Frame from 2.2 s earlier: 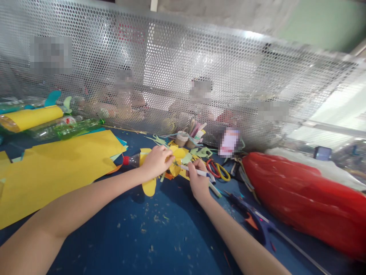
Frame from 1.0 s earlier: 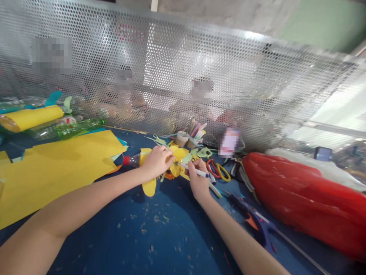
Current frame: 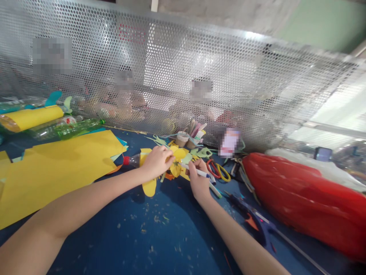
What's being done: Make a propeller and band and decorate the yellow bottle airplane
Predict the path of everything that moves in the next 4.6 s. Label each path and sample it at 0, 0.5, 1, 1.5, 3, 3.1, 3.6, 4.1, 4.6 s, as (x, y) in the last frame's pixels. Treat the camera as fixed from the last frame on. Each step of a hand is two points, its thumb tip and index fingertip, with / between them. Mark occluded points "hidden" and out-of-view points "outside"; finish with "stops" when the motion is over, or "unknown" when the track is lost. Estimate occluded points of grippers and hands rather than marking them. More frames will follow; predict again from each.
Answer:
yellow bottle airplane: (161, 164) (161, 163) (159, 161) (161, 164) (166, 169) (167, 170) (163, 172) stops
white marker with blue end: (196, 170) (204, 169) (199, 168) (202, 170) (211, 157) (194, 165) (177, 175) stops
left hand: (173, 157)/(172, 159) (171, 151)/(170, 157) (164, 148)/(162, 149) (164, 167)/(165, 152) (154, 175)/(152, 157) (155, 177)/(153, 158) (157, 180)/(154, 162) (157, 180)/(156, 166) (158, 181)/(155, 167)
right hand: (190, 162)/(194, 170) (204, 160)/(201, 167) (194, 158)/(194, 161) (196, 158)/(195, 159) (201, 152)/(202, 152) (186, 157)/(187, 162) (169, 168)/(175, 175) (170, 167)/(175, 175) (167, 169)/(173, 175)

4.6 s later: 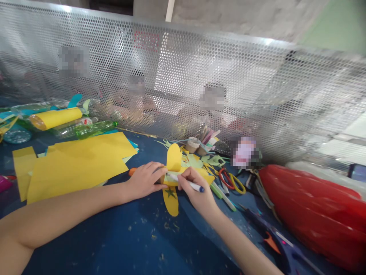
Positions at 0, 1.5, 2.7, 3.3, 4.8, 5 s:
white marker with blue end: (188, 183) (192, 180) (198, 176) (195, 178) (198, 177) (201, 177)
right hand: (178, 175)/(185, 182) (185, 173)/(191, 181) (189, 168)/(198, 177) (184, 170)/(192, 178) (189, 168)/(197, 177) (191, 168)/(198, 177)

